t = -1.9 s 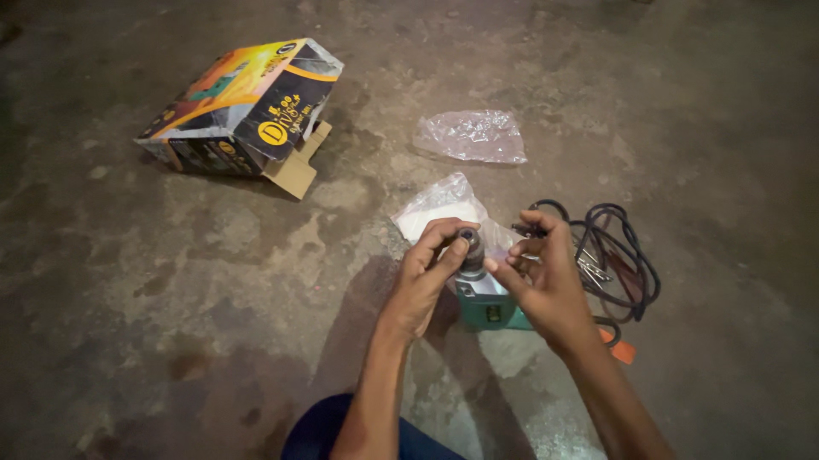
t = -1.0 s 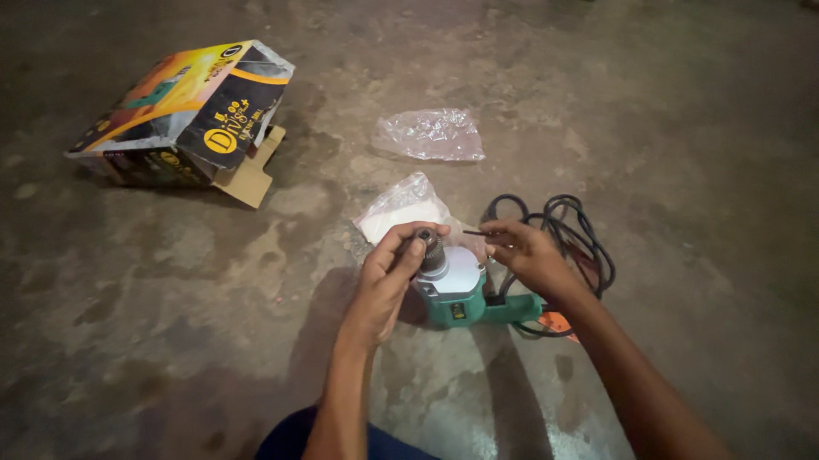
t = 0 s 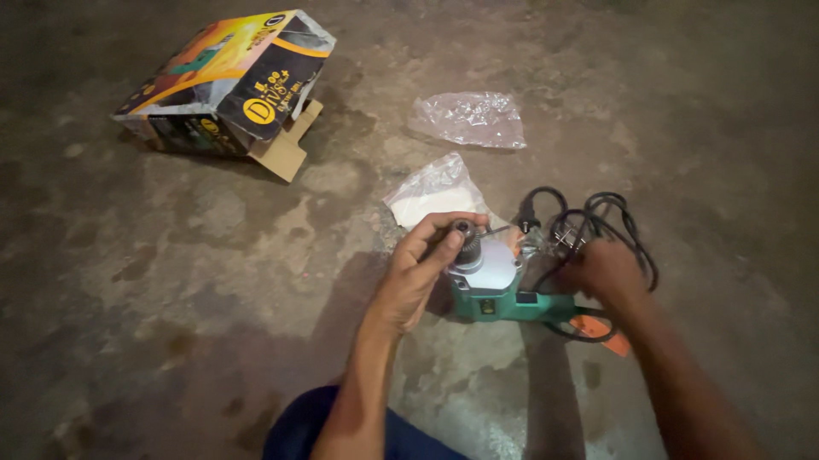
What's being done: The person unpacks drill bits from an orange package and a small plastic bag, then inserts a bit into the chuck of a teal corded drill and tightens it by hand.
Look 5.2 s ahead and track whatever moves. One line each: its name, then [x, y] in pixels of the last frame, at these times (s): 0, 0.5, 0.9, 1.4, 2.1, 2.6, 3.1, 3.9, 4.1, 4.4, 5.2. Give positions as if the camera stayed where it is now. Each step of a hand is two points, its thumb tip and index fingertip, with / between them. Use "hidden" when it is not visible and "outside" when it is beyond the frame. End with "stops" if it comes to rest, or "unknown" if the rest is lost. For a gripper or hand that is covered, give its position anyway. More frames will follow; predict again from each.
long dark drill bit: hidden [557, 160] [498, 170] [484, 169] [533, 191] [557, 201] [585, 201] [506, 202] [491, 217] [500, 236] [498, 232]
left hand: [459, 236]/[473, 220] [469, 240]/[477, 225] [466, 243]/[470, 233] [472, 247]/[468, 219] [425, 218]/[470, 198] [418, 214]/[461, 194] [451, 230]/[476, 219] stops
right hand: [564, 274]/[578, 270] [554, 199]/[546, 190] [493, 190]/[484, 178] [483, 193]/[471, 178] [519, 211]/[516, 197] [499, 245]/[529, 193] [517, 238]/[558, 193] [458, 272]/[502, 186] [456, 263]/[494, 210] [466, 262]/[490, 207] [461, 266]/[481, 201]

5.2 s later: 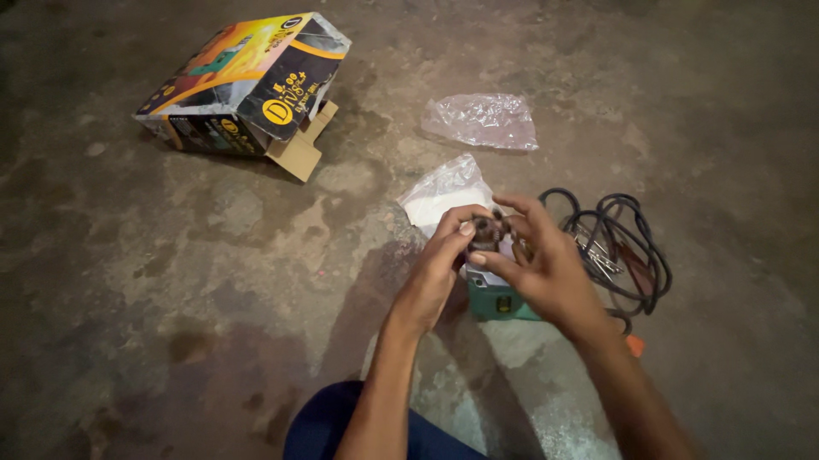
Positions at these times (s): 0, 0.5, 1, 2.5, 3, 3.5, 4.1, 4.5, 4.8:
long dark drill bit: [511, 231] [579, 189] [506, 163] [582, 100] [517, 211] [524, 214] [513, 220] stops
right hand: [473, 264]/[493, 201] [579, 169]/[527, 179] [485, 163]/[483, 192] [549, 105]/[526, 145] [498, 232]/[481, 206] [472, 264]/[485, 210] [474, 267]/[486, 198] [479, 252]/[489, 198] [475, 262]/[492, 202]

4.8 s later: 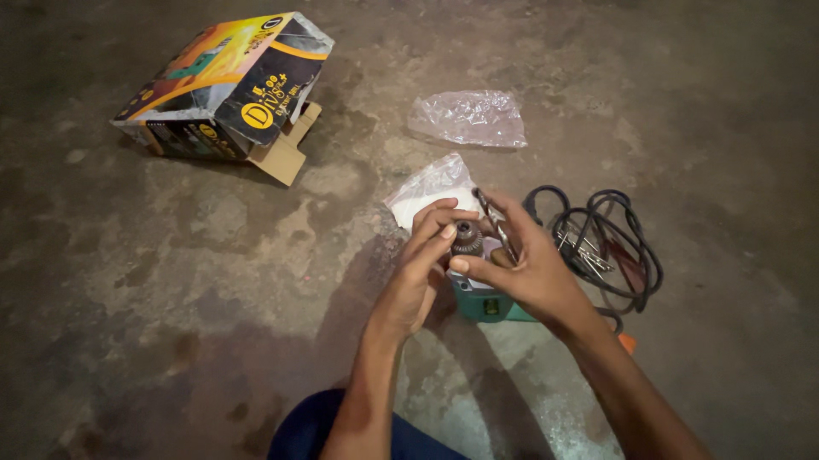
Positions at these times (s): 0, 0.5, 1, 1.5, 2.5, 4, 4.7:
teal corded drill: [485, 289] [485, 290] [484, 290] [488, 290] [480, 295] [488, 288] [493, 273]
long dark drill bit: [495, 225] [504, 221] [503, 223] [499, 224] [500, 221] [553, 203] hidden
left hand: [446, 231]/[473, 222] [445, 230]/[470, 219] [445, 230]/[471, 218] [451, 230]/[478, 221] [443, 223]/[477, 221] [464, 234]/[482, 224] [466, 227]/[484, 203]
right hand: [461, 266]/[478, 204] [456, 259]/[484, 205] [462, 264]/[490, 199] [456, 259]/[488, 197] [448, 259]/[477, 226] [531, 215]/[524, 211] [495, 233]/[500, 220]

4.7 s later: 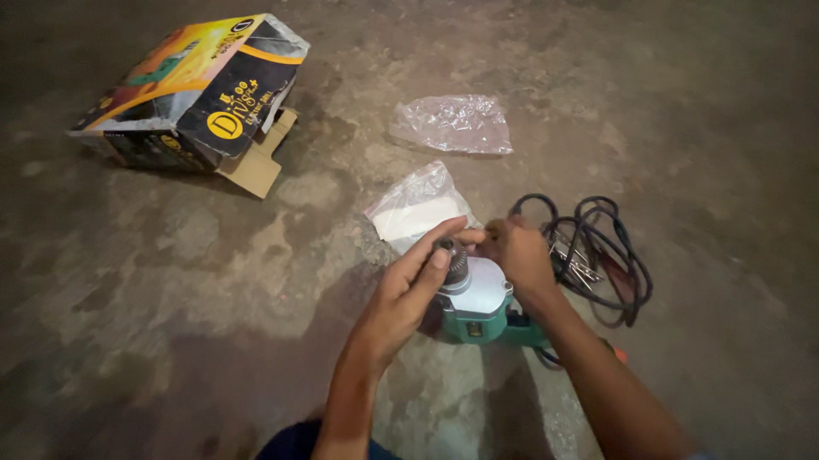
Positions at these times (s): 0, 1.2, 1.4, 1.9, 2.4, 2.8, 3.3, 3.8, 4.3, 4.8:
teal corded drill: [477, 302] [480, 305] [474, 309] [470, 312] [469, 316] stops
black chuck key: hidden [503, 221] [492, 249] [489, 256] [488, 262] [488, 265] [481, 265] [476, 266] [490, 269] [481, 275]
left hand: [446, 252]/[466, 222] [448, 262]/[463, 236] [446, 260]/[457, 235] [446, 260]/[459, 236] [446, 262]/[462, 236] [450, 264]/[467, 241] [448, 264]/[469, 247] [449, 265]/[461, 246] [450, 266]/[468, 247] [456, 266]/[444, 234]
right hand: [482, 246]/[487, 232] [522, 224]/[506, 219] [498, 264]/[500, 237] [488, 273]/[483, 248] [485, 277]/[482, 262] [484, 278]/[483, 263] [474, 280]/[484, 268] [492, 295]/[473, 276] [479, 282]/[477, 269] [478, 289]/[480, 272]

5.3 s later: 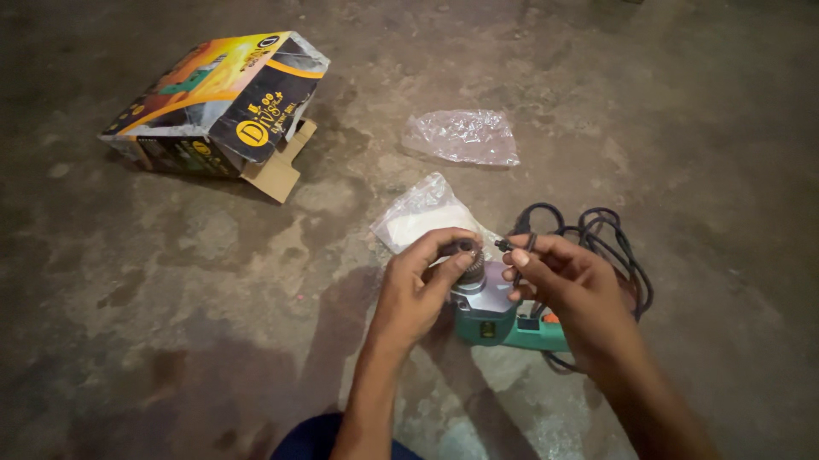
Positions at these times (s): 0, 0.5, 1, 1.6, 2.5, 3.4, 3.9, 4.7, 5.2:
black chuck key: [518, 248] [505, 255] [504, 254] [503, 257] [500, 263] [498, 264] [498, 265] [498, 268] [533, 269]
right hand: [521, 260]/[507, 248] [507, 266]/[494, 258] [508, 262]/[492, 260] [506, 258]/[492, 258] [491, 275]/[495, 268] [532, 259]/[516, 261] [511, 288]/[492, 270] [516, 283]/[506, 273] [531, 281]/[533, 259]

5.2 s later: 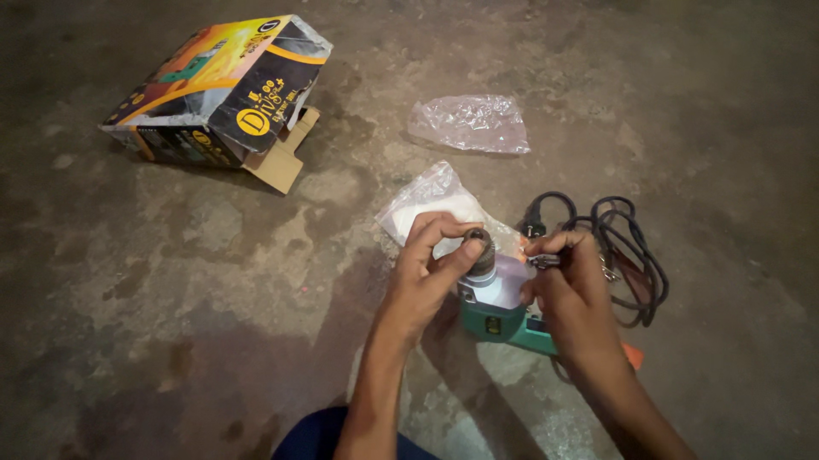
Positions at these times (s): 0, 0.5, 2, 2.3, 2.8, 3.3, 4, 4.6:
black chuck key: [545, 261] [543, 263] [529, 261] [528, 260] [522, 263] [526, 264] [527, 264] [519, 275]
left hand: [475, 246]/[475, 239] [477, 246]/[478, 236] [406, 221]/[461, 203] [394, 219]/[465, 208] [397, 219]/[455, 200] [414, 222]/[458, 203] [419, 218]/[463, 206] [435, 225]/[471, 211]
right hand: [543, 273]/[545, 250] [538, 270]/[533, 239] [493, 269]/[534, 224] [472, 282]/[530, 226] [487, 271]/[524, 228] [492, 264]/[523, 225] [499, 267]/[523, 231] [467, 287]/[517, 232]

